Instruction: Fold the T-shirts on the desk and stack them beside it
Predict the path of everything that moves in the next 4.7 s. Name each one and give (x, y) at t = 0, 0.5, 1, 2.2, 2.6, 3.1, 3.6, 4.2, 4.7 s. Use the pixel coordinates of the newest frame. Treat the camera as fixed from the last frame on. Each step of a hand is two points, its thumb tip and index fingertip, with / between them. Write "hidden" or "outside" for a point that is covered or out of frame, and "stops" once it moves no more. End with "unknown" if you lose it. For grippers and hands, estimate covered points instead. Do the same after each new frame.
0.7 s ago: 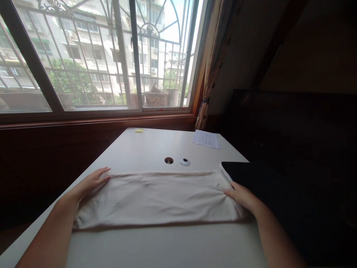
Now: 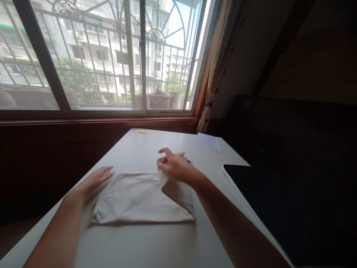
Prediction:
white T-shirt: (159, 198) (142, 197) (181, 207) (188, 206) (187, 207) (188, 206) (183, 209) (178, 209) (179, 212)
left hand: (114, 173)/(114, 168) (117, 173)/(117, 168) (127, 174)/(129, 169) (172, 182)/(175, 183) (169, 181)/(172, 181) (169, 180)/(171, 181) (160, 167)/(166, 167) (140, 188)/(144, 190) (163, 189)/(172, 184)

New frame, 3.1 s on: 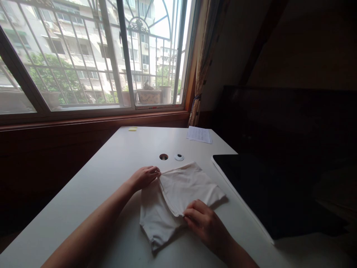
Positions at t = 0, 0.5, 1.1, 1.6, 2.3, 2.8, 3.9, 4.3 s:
white T-shirt: (176, 199) (168, 203) (165, 203) (168, 207) stops
left hand: (158, 176)/(161, 177) (148, 164)/(153, 163) (128, 187)/(133, 188) (152, 185)/(161, 180) (180, 181)/(182, 170) (158, 173)/(161, 166) outside/(193, 236) outside/(170, 250)
right hand: (188, 216)/(183, 218) (189, 205)/(185, 199) (151, 247)/(152, 249) (170, 219)/(163, 217) (193, 206)/(190, 188) (200, 213)/(196, 192) (206, 205)/(199, 192) (205, 205)/(199, 192)

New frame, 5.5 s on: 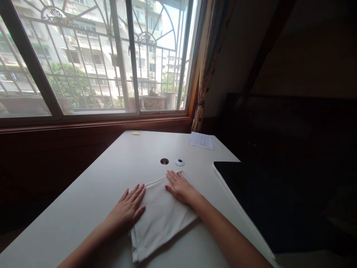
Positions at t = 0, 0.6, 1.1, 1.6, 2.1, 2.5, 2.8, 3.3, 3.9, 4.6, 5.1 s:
white T-shirt: (163, 214) (163, 214) (165, 212) (167, 213) (175, 203) (175, 204) (177, 207) (177, 218) (193, 222) (204, 217) (252, 201)
left hand: (144, 207)/(146, 189) (138, 199)/(141, 185) (135, 196)/(136, 183) (137, 206)/(134, 203) (144, 225)/(139, 227) (142, 212)/(154, 208) (150, 225)/(152, 228) (149, 208)/(154, 205) (155, 198)/(158, 192) (175, 186)/(170, 184) (207, 161)/(199, 162)
right hand: (165, 186)/(166, 174) (194, 179)/(193, 172) (205, 199)/(204, 197) (203, 189)/(204, 189) (188, 168)/(188, 166) (195, 178)/(195, 172) (198, 193)/(198, 186) (190, 199)/(190, 188) (207, 205)/(209, 193) (230, 226)/(227, 210) (274, 205)/(271, 195)

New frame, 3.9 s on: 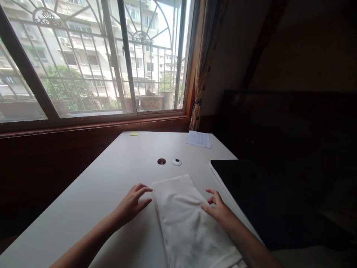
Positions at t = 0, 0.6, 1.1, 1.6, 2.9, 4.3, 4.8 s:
white T-shirt: (189, 222) (199, 216) (245, 200) (269, 191) (271, 192) (260, 195) (268, 192)
left hand: (150, 200)/(153, 193) (171, 186)/(167, 184) (202, 161)/(194, 161) (224, 157)/(223, 150) (271, 229)/(271, 223) (214, 159)/(215, 160) (204, 167)/(203, 160)
right hand: (203, 205)/(206, 192) (226, 225)/(223, 209) (269, 203)/(266, 193) (301, 191)/(301, 189) (288, 188)/(288, 186) (240, 160)/(237, 156) (220, 181)/(219, 169)

